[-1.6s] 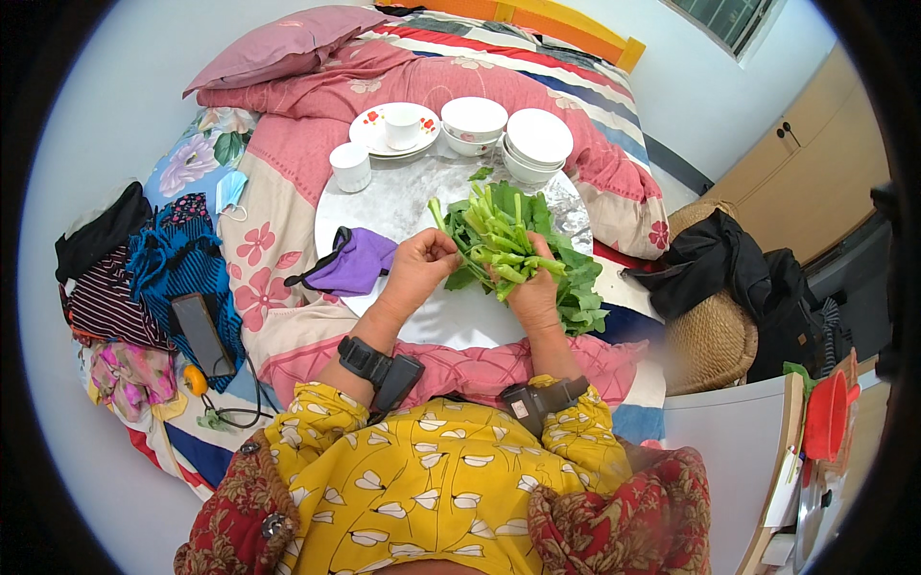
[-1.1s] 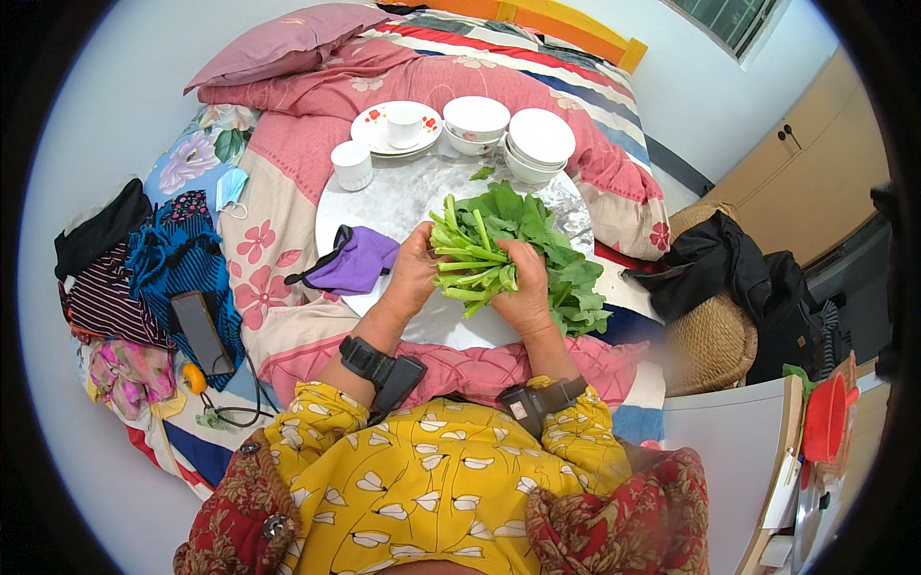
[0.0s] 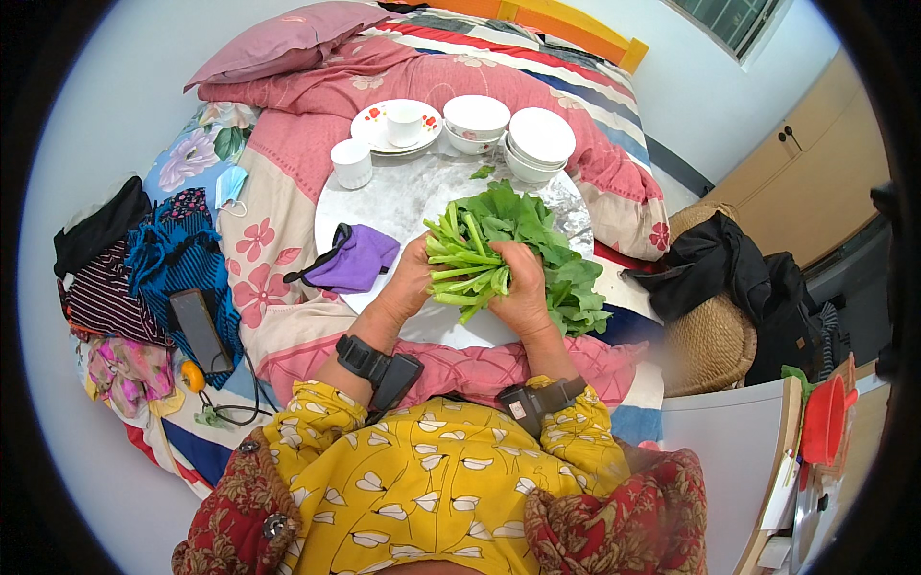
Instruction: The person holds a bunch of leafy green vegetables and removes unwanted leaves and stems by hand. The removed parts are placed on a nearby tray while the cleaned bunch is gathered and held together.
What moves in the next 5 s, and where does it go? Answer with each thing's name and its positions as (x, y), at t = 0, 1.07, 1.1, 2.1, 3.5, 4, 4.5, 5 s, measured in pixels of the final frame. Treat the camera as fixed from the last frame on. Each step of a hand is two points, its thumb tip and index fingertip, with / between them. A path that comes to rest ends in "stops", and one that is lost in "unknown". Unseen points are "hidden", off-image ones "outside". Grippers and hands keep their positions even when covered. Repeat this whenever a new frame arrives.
left hand: (466, 265)/(462, 242) (449, 253)/(459, 243) (448, 253)/(458, 243) (450, 257)/(459, 248) (454, 271)/(460, 259) (451, 259)/(460, 250) stops
right hand: (483, 279)/(492, 246) (470, 285)/(480, 253) stops

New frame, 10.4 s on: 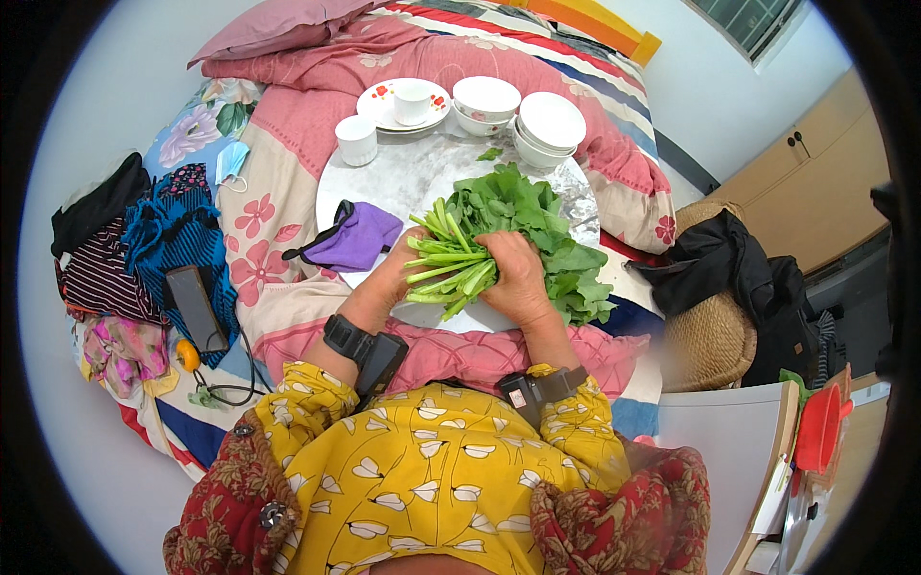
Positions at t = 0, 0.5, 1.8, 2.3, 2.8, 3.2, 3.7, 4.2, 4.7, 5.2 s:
bunch of leafy green vegetables: (507, 239) (507, 240) (505, 240) (508, 239) (513, 239) (508, 234) (496, 232) (488, 231) (454, 225) (455, 232)
left hand: (454, 258)/(462, 247) (455, 259)/(461, 248) (456, 256)/(464, 244) (452, 248)/(459, 236) (461, 256)/(468, 228) (472, 260)/(468, 203) (448, 233)/(454, 191) (458, 246)/(453, 199) (409, 202)/(426, 187) (422, 210)/(423, 195)
right hand: (475, 274)/(480, 240) (477, 275)/(480, 240) (473, 273)/(479, 243) (476, 270)/(484, 238) (485, 264)/(494, 232) (478, 256)/(482, 219) (442, 256)/(451, 200) (436, 246)/(441, 184) (453, 246)/(455, 196) (449, 242)/(443, 215)

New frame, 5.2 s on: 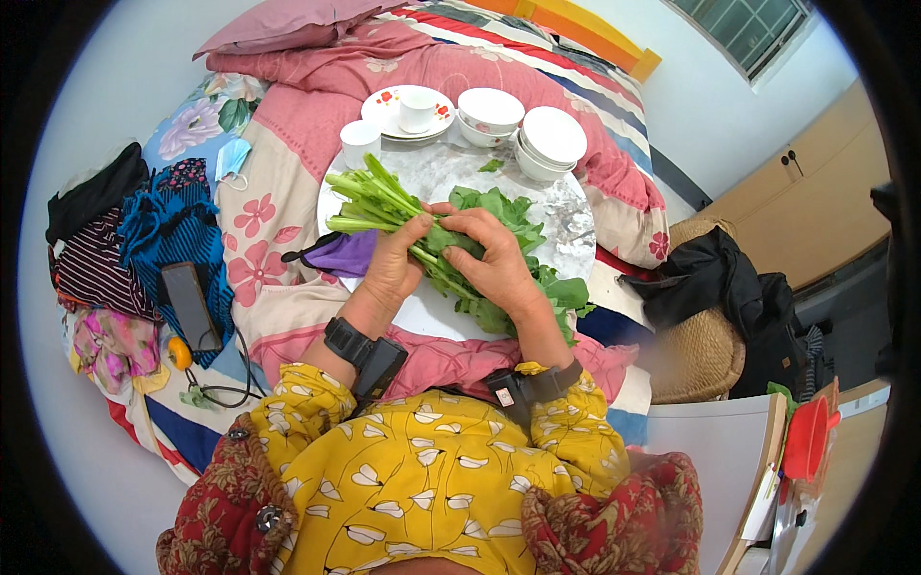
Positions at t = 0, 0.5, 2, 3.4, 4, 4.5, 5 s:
bunch of leafy green vegetables: (458, 241) (451, 230) (601, 208) (432, 183) (343, 194) (362, 189) (370, 187)
single green leaf with stalk: hidden hidden hidden hidden (494, 351) (490, 349) (513, 322)
left hand: (426, 219)/(427, 204) (377, 193)/(391, 193) (472, 260)/(489, 274) (440, 257)/(452, 234) (417, 210)/(401, 187) (434, 220)/(431, 204) (444, 227)/(443, 211)
right hand: (452, 251)/(447, 225) (468, 312)/(440, 296) (547, 228)/(556, 203) (436, 263)/(436, 205) (440, 331)/(418, 312) (437, 314)/(436, 311) (498, 284)/(503, 279)

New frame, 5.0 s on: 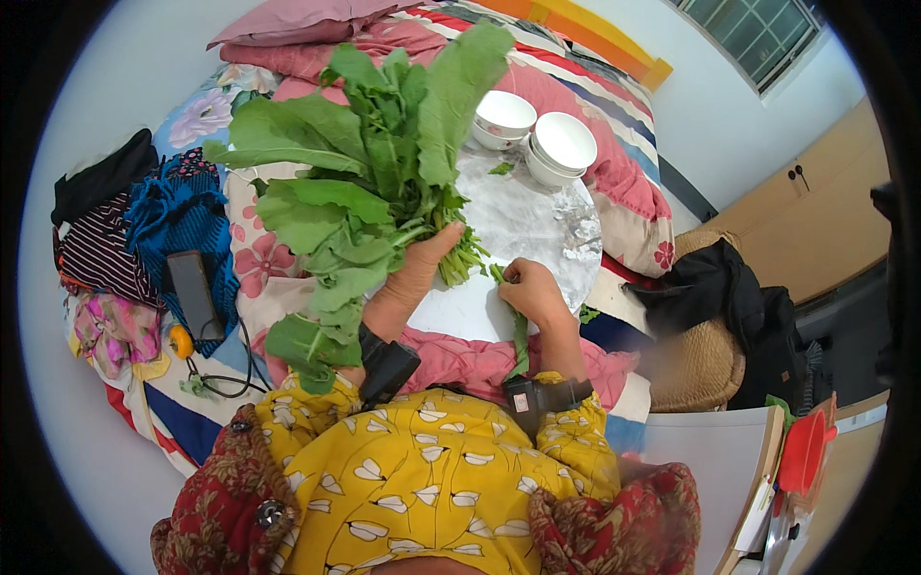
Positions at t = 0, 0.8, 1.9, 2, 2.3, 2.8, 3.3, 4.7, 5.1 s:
bunch of leafy green vegetables: (381, 184) (394, 182) (386, 196) (385, 196) (381, 197) (375, 199) stops
single green leaf with stalk: (517, 325) (504, 174) hidden hidden hidden hidden hidden hidden hidden
left hand: (454, 227)/(452, 211) (460, 233)/(459, 210) (454, 224)/(442, 200) (453, 223)/(440, 200) (445, 221)/(432, 201) (439, 221)/(429, 201) (428, 217)/(429, 208) (425, 215)/(417, 200) (427, 216)/(418, 200)
right hand: (503, 286)/(509, 282) (536, 238)/(526, 234) (460, 279)/(474, 241) (458, 280)/(472, 240) (464, 273)/(467, 247) (463, 269)/(467, 254) (490, 250)/(490, 243) (473, 258)/(459, 230) (476, 259)/(462, 245)

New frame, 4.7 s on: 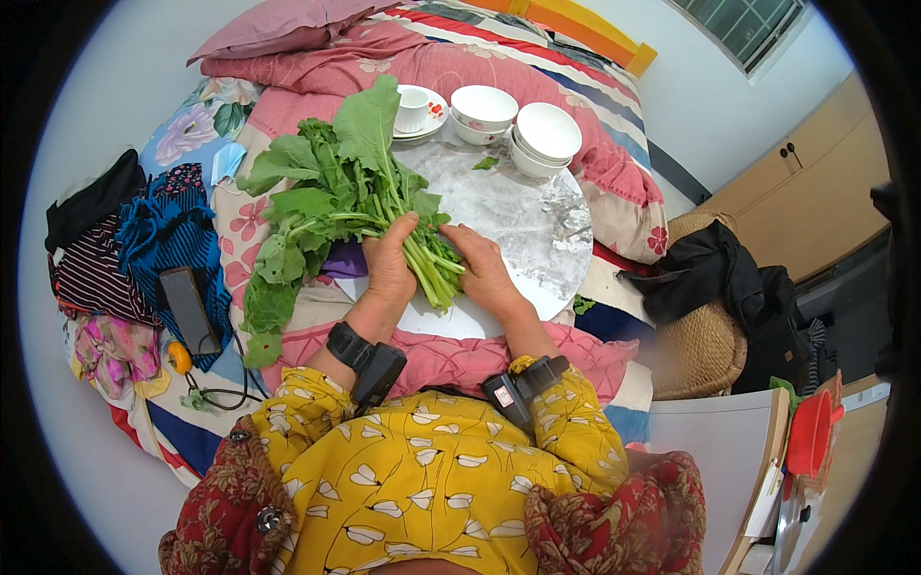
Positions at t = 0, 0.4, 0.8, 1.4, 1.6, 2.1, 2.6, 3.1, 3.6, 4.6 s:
left hand: (410, 216)/(401, 201) (412, 216)/(402, 201) (413, 216)/(406, 203) (414, 217)/(410, 205) (415, 216)/(411, 206) (415, 216)/(416, 207) stops
right hand: (461, 256)/(445, 228) (464, 256)/(450, 243) (471, 259)/(456, 245) (472, 256)/(461, 242) (471, 260)/(460, 244) stops

